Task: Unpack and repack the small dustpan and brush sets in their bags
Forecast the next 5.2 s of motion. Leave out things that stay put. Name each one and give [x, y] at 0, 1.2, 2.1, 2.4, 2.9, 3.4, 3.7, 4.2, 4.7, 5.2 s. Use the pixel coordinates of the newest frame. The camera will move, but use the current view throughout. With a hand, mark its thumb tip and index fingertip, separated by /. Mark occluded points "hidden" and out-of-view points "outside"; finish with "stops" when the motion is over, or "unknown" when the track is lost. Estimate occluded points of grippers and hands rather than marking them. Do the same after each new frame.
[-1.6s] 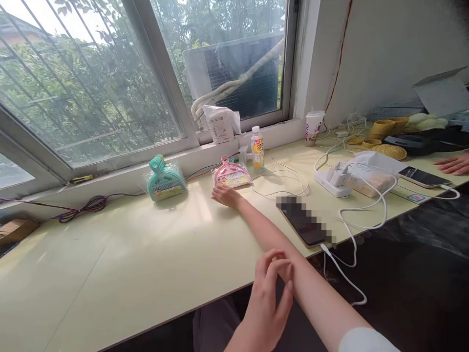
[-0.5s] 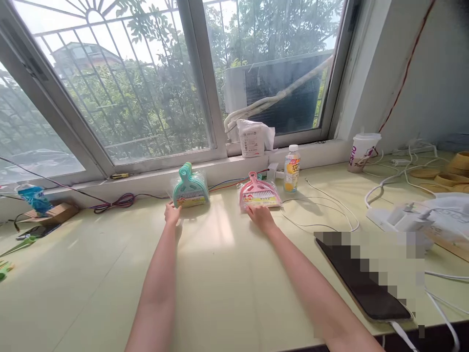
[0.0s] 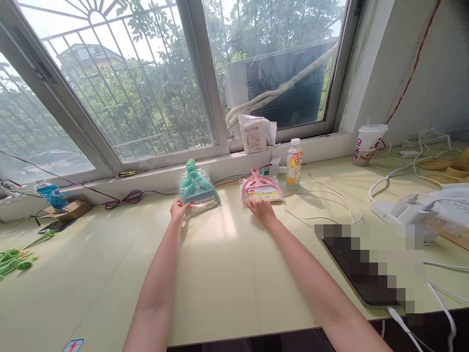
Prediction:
teal dustpan: [199, 192] [240, 198] [242, 197] [243, 196] [238, 193] [237, 193] [237, 193] [232, 223] [225, 220] [238, 223]
small teal brush: [199, 190] [240, 194] [242, 193] [242, 192] [239, 191] [237, 191] [235, 191] [229, 217] [223, 213] [234, 215]
clear plastic bag: [199, 194] [241, 202] [243, 202] [243, 201] [237, 197] [236, 196] [238, 197] [236, 230] [228, 228] [232, 233]
colorful paper label: [202, 201] [240, 208] [242, 207] [241, 206] [238, 204] [236, 203] [236, 203] [236, 232] [233, 222] [244, 221]
left hand: [190, 203]/[182, 205] outside outside [201, 217]/[199, 204] [196, 199]/[192, 194] [201, 193]/[195, 189] [202, 189]/[200, 189] [220, 218]/[219, 216] [213, 217]/[213, 215] [217, 222]/[217, 218]
right hand: [249, 202]/[252, 208] [249, 199]/[250, 196] [251, 200]/[252, 199] [252, 200]/[254, 199] [248, 197]/[250, 197] [247, 197]/[249, 196] [245, 197]/[247, 195] [242, 210]/[246, 201] [239, 214]/[243, 218] [248, 212]/[253, 208]

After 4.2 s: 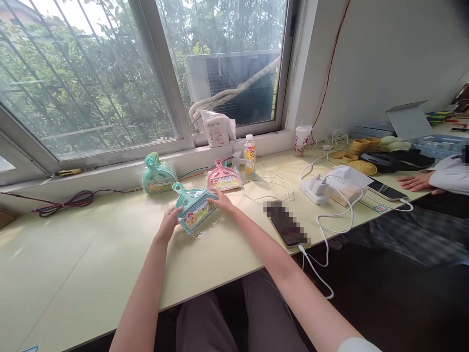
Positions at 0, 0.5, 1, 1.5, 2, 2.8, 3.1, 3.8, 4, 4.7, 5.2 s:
teal dustpan: [195, 208] [187, 208] [199, 209] [209, 197] [187, 213] [204, 228] [197, 223] [193, 228] stops
small teal brush: [193, 205] [188, 202] [198, 203] [208, 192] [187, 209] [204, 222] [222, 198] [228, 216] stops
clear plastic bag: [196, 211] [191, 205] [193, 207] [153, 210] [151, 216] stops
colorful paper label: [199, 216] [197, 207] [207, 205] [217, 195] [219, 192] [280, 187] stops
left hand: [185, 207]/[184, 206] [178, 208]/[178, 206] [183, 212]/[184, 209] [147, 216]/[141, 213] [172, 208]/[177, 209] [195, 208]/[196, 216] [186, 209]/[189, 213] [194, 215]/[198, 208] [276, 274]/[286, 259] outside/[339, 340] [207, 226]/[210, 222]
right hand: [206, 199]/[209, 191] [203, 202]/[207, 205] [211, 200]/[216, 196] [221, 192]/[225, 189] [227, 187]/[225, 192] [204, 205]/[206, 209] [221, 185]/[216, 195] [234, 196]/[226, 193] [234, 193]/[227, 186] [232, 194]/[223, 186] [225, 199]/[225, 196]

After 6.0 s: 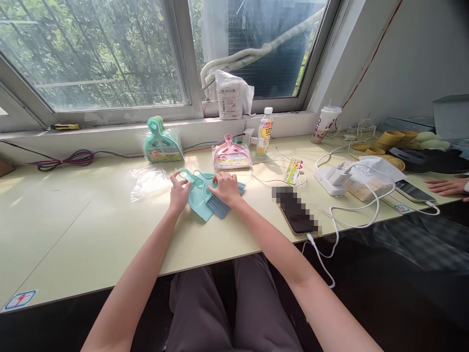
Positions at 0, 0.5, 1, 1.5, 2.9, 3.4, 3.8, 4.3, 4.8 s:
teal dustpan: [200, 198] [212, 207] [214, 210] [210, 197] [192, 187] [190, 186] [200, 186] [189, 172] [190, 172]
small teal brush: [218, 196] [212, 204] [215, 208] [212, 194] [197, 185] [197, 182] [202, 183] [190, 170] [191, 171]
colorful paper label: [294, 171] [294, 171] [294, 171] [294, 171] [212, 186] [202, 196] [207, 194] [198, 181] [201, 180]
left hand: [192, 182]/[181, 172] [206, 189]/[204, 181] [209, 194]/[208, 189] [203, 191]/[205, 191] [191, 177]/[197, 179] [193, 181]/[198, 179] [198, 189]/[199, 180] [189, 180]/[186, 172] unknown
right hand: [209, 184]/[214, 183] [208, 183]/[211, 179] [208, 189]/[214, 192] [230, 166]/[228, 169] [208, 190]/[207, 186] [204, 198]/[198, 193] [211, 192]/[204, 187] [211, 168]/[222, 155] [206, 177]/[208, 174]

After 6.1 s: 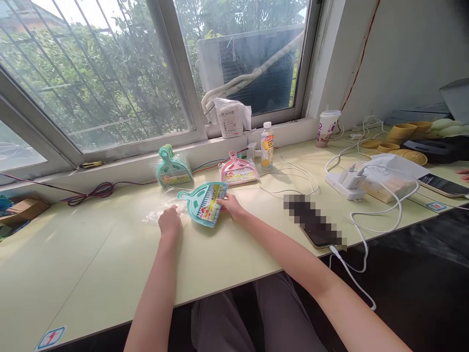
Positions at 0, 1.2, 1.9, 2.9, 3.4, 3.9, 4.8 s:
teal dustpan: [204, 203] [206, 194] [206, 191] [205, 187] [177, 226] [191, 199] [212, 185]
small teal brush: [204, 202] [205, 192] [205, 189] [204, 185] [177, 224] [190, 197] [210, 183]
clear plastic bag: [163, 213] [181, 178] [187, 183] [196, 188] [180, 226] [192, 201] [213, 187]
colorful paper label: [212, 205] [213, 198] [213, 197] [213, 193] [195, 229] [200, 207] [218, 196]
left hand: [177, 212]/[178, 208] [167, 193]/[155, 193] [195, 196]/[199, 192] [147, 200]/[181, 183] [190, 203]/[198, 185] unknown
right hand: [214, 199]/[216, 197] [215, 194]/[217, 192] [215, 193]/[218, 192] [214, 191]/[217, 189] [199, 219]/[194, 217] [206, 201]/[206, 199] [229, 184]/[224, 188]

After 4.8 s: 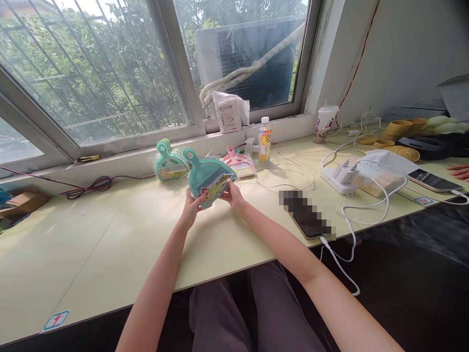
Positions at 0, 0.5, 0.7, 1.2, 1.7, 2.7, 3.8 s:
teal dustpan: [209, 179] [209, 180] [208, 180] [187, 184] [204, 189] [203, 191] [229, 169]
small teal brush: [207, 177] [208, 178] [207, 178] [186, 182] [204, 186] [202, 188] [229, 166]
clear plastic bag: [210, 181] [210, 182] [209, 182] [188, 186] [204, 191] [204, 193] [229, 172]
colorful paper label: [215, 190] [214, 191] [213, 191] [193, 191] [207, 198] [207, 199] [230, 179]
left hand: [207, 196]/[199, 186] [207, 196]/[198, 187] [206, 195]/[198, 187] [183, 196]/[184, 191] [199, 199]/[200, 194] [196, 201]/[197, 198] [218, 181]/[217, 181]
right hand: [226, 179]/[221, 183] [228, 179]/[221, 183] [228, 180]/[220, 184] [226, 186]/[216, 179] [224, 183]/[222, 184] [221, 185]/[220, 188] [245, 174]/[246, 166]

